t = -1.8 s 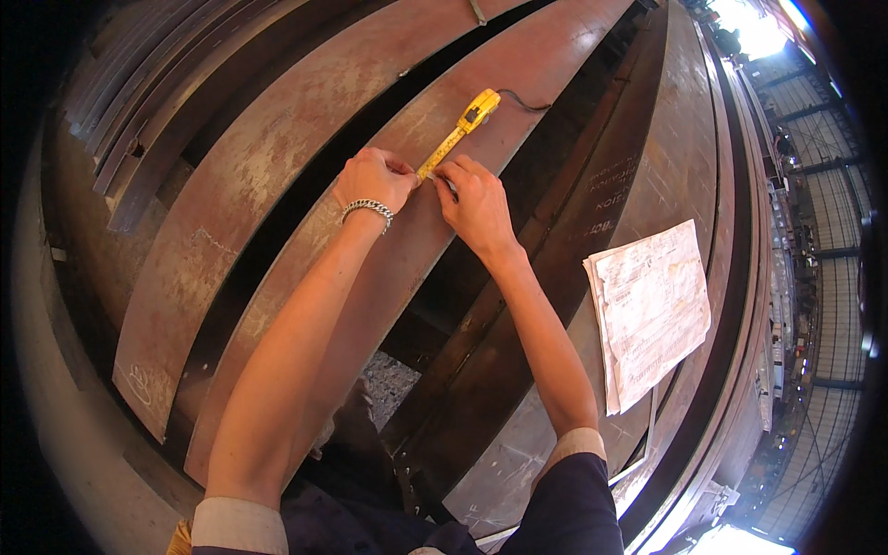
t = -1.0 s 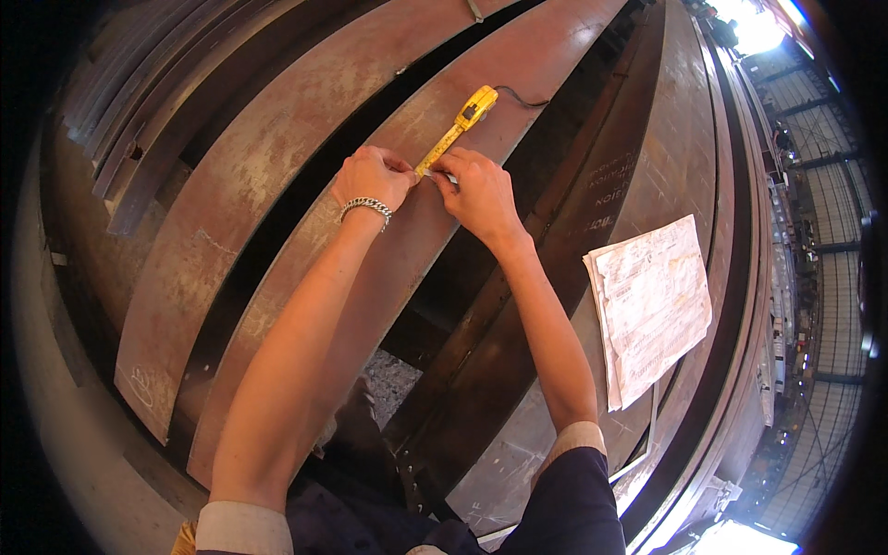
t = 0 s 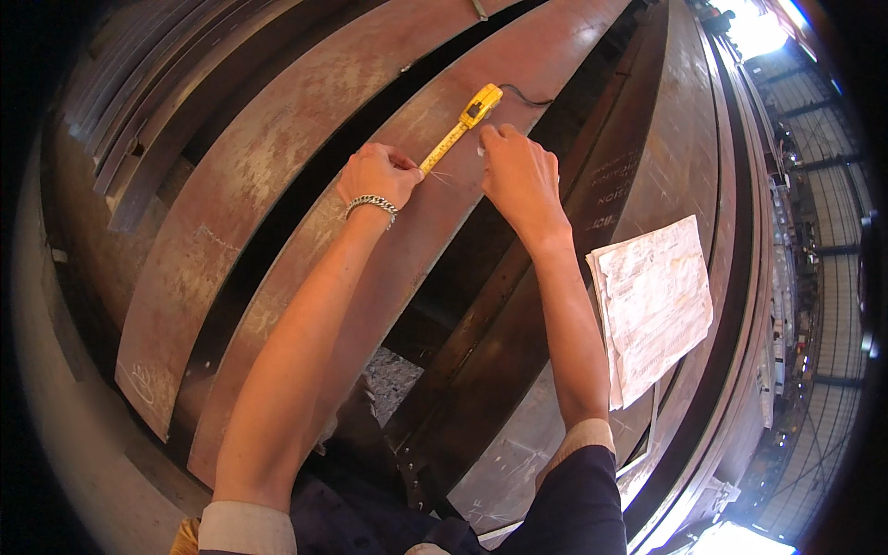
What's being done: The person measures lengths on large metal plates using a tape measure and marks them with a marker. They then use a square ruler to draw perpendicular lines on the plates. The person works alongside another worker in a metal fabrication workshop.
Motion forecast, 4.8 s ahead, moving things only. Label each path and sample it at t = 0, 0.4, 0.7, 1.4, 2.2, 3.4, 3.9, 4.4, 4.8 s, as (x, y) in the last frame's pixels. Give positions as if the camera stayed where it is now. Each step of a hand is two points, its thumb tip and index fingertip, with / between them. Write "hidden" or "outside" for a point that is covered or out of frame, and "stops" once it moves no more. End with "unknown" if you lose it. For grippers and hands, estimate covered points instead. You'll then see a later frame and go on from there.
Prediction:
yellow tape measure: (481, 104) (480, 104) (480, 103) (478, 107) (209, 204) (165, 380) (177, 369) (184, 253) (185, 251)
white chalk marker: (481, 151) hidden hidden hidden hidden (204, 337) (201, 317) hidden hidden
left hand: (413, 176)/(408, 170) (414, 176)/(407, 171) (417, 178)/(406, 172) (179, 456)/(180, 455) (167, 426)/(167, 414) (160, 385)/(165, 380) (166, 403)/(164, 397) (158, 391)/(160, 389) (155, 395)/(159, 396)
right hand: (489, 159)/(492, 143) (462, 113)/(486, 79) (460, 121)/(470, 88) (451, 122)/(470, 99) (199, 227)/(206, 183) (175, 388)/(155, 374) (196, 364)/(172, 359) (211, 244)/(189, 225) (215, 242)/(197, 217)

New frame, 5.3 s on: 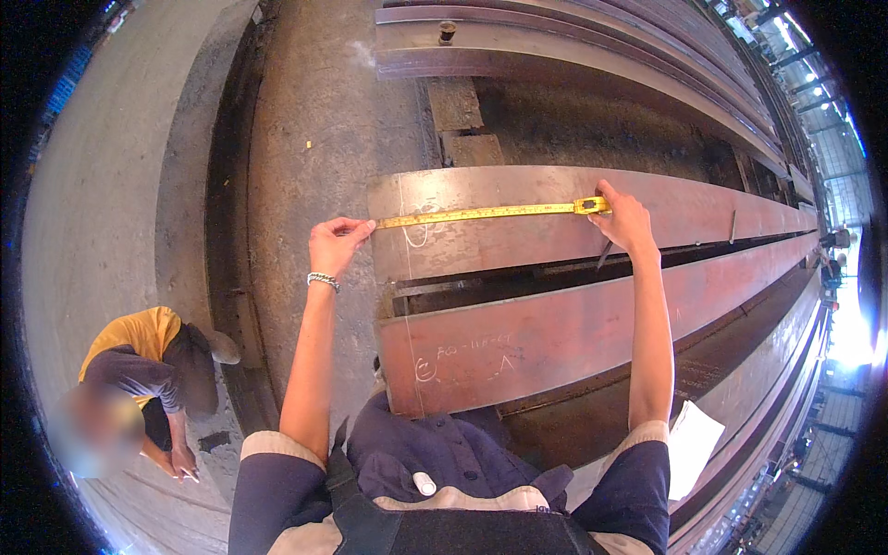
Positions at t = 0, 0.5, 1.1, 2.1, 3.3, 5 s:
yellow tape measure: (591, 205) (593, 210) (596, 203) (596, 203) (686, 203) (703, 205)
right hand: (595, 216)/(600, 188) (600, 221)/(606, 201) (605, 217)/(613, 199) (603, 217)/(610, 195) (664, 202)/(681, 197) (669, 202)/(683, 200)

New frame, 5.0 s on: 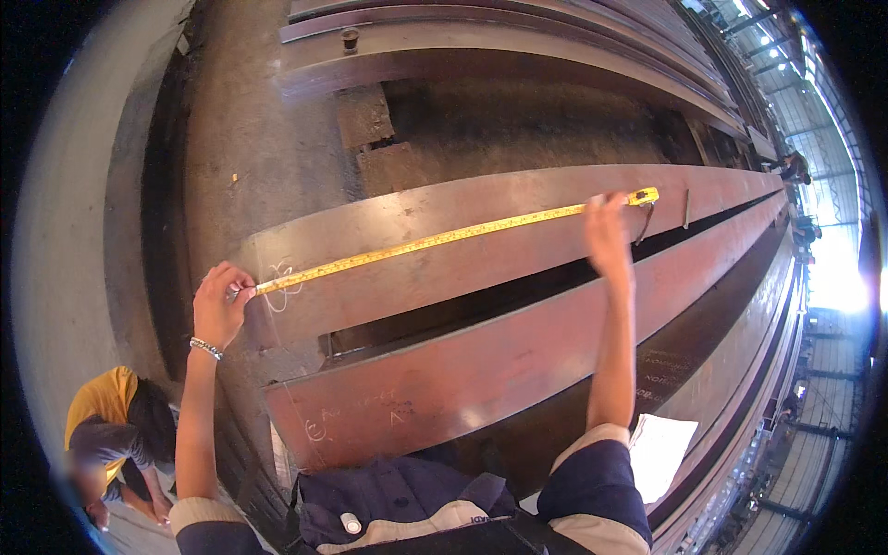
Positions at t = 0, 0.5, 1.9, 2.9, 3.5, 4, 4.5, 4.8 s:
yellow tape measure: (642, 197) (638, 192) (584, 178) (582, 179) (583, 178) (604, 183) (648, 189) (647, 197)
white chalk marker: hidden (403, 267) (373, 269) (374, 268) (370, 268) (448, 279) (570, 236) (601, 220)
left hand: (251, 288)/(246, 284) (251, 288)/(246, 283) (255, 289)/(249, 282) (255, 288)/(249, 283) (254, 289)/(249, 283) (253, 288)/(248, 284) (240, 289)/(235, 285) (232, 292)/(229, 287)
right hand: (600, 196)/(620, 190) (405, 272)/(410, 264) (377, 275)/(381, 268) (381, 274)/(385, 267) (376, 275)/(379, 266) (453, 285)/(458, 277) (575, 242)/(581, 243) (603, 225)/(607, 220)

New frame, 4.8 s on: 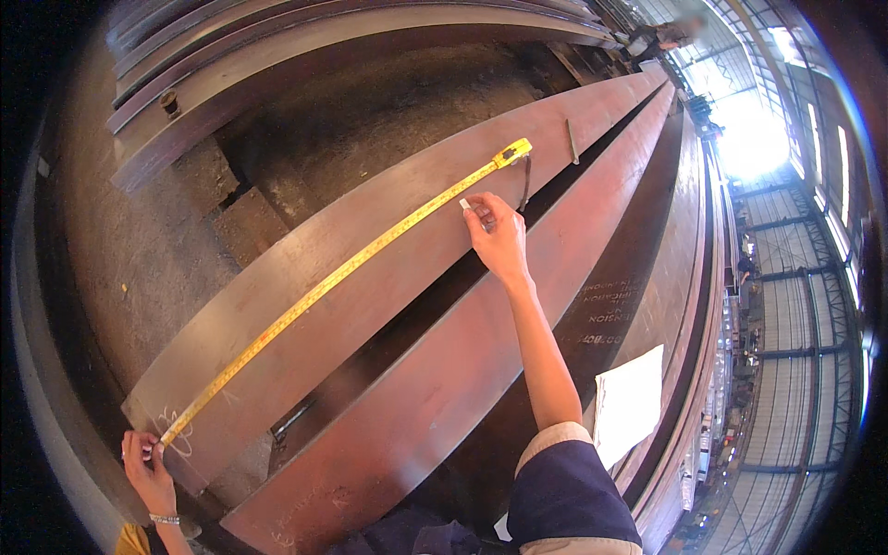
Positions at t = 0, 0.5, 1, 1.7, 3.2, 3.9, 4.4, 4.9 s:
yellow tape measure: (513, 153) (510, 151) (506, 153) (506, 154) (513, 150) (514, 152) (496, 150) (494, 145)
white chalk marker: (465, 205) (462, 193) (460, 196) (465, 187) (475, 175) (473, 180) (477, 209) (470, 205)
left hand: (154, 448)/(149, 447) (149, 454)/(148, 450) (145, 455)/(142, 447) (146, 455)/(142, 448) (146, 451)/(143, 450) (147, 451)/(143, 449) (137, 434)/(133, 434) (147, 445)/(140, 430)
right hand: (469, 210)/(472, 201) (470, 197)/(470, 191) (470, 201)/(467, 192) (473, 188)/(473, 182) (460, 184)/(465, 174) (461, 186)/(467, 173) (489, 211)/(490, 207) (477, 210)/(479, 207)

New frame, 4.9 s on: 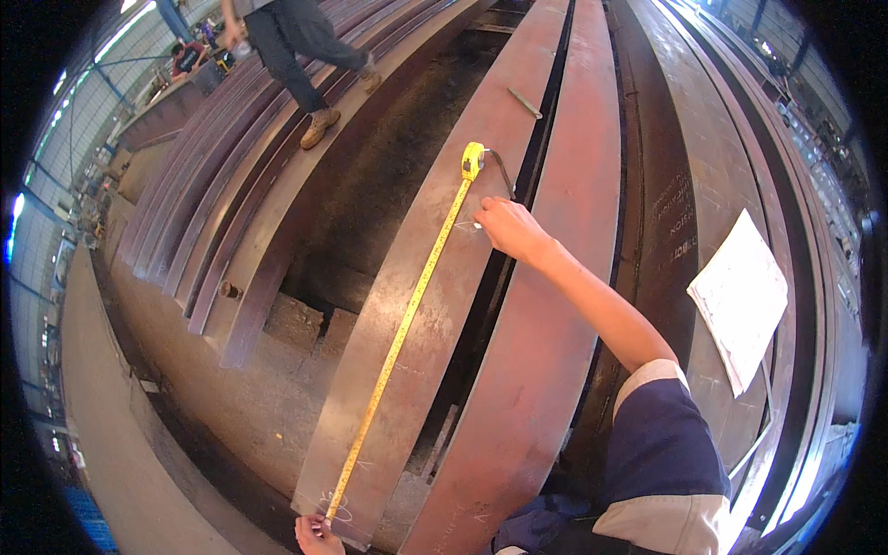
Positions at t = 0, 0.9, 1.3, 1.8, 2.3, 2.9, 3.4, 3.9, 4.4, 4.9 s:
yellow tape measure: (473, 160) (467, 157) (465, 156) (468, 157) (476, 162) (464, 397) (608, 523) (695, 500) (690, 506) (690, 506)
white chalk marker: (477, 225) (596, 273) (592, 275) (585, 192) hidden hidden hidden hidden hidden hidden
L-shaped metal square ruler: (770, 411) (770, 411) (770, 411) (770, 411) (770, 411) (770, 411) (770, 411) (770, 411) (747, 418) (765, 371)
left hand: (321, 528)/(312, 518) (311, 518)/(309, 509) (315, 508)/(310, 508) (320, 511)/(315, 511) (330, 506)/(325, 507) (388, 523)/(375, 512) outside outside outside outside
right hand: (486, 224)/(486, 221) (606, 275)/(604, 272) (602, 275)/(600, 272) (574, 197)/(588, 180) (464, 176)/(468, 146) (448, 386)/(461, 343) (587, 468)/(620, 440) (680, 471)/(710, 456) (715, 443)/(733, 442) (763, 406)/(756, 410)

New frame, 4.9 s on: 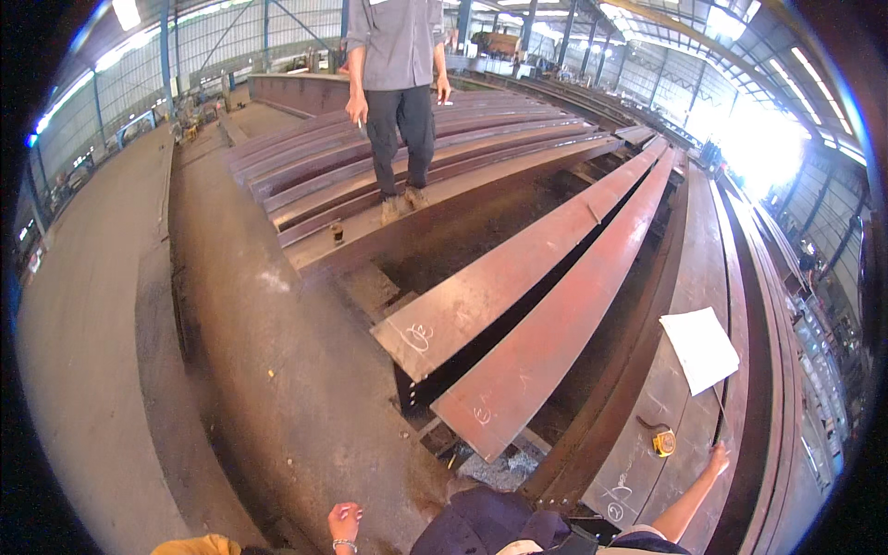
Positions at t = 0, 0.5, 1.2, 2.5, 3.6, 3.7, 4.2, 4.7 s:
L-shaped metal square ruler: (721, 423) (761, 397) (552, 330) (479, 317) (501, 325) (498, 325) (473, 323) (464, 337)
left hand: (354, 502)/(353, 504) (327, 445)/(327, 447) (279, 366)/(282, 370) (430, 240)/(430, 246) (542, 243)/(541, 248) (549, 248)/(549, 253) (539, 329)/(548, 336) (536, 364)/(537, 367)
right hand: (720, 438)/(714, 447) (756, 384)/(761, 398) (532, 326)/(530, 330) (422, 318)/(436, 325) (422, 308)/(413, 317) (415, 303)/(406, 312) (400, 290)/(391, 301) (396, 295)/(385, 305)

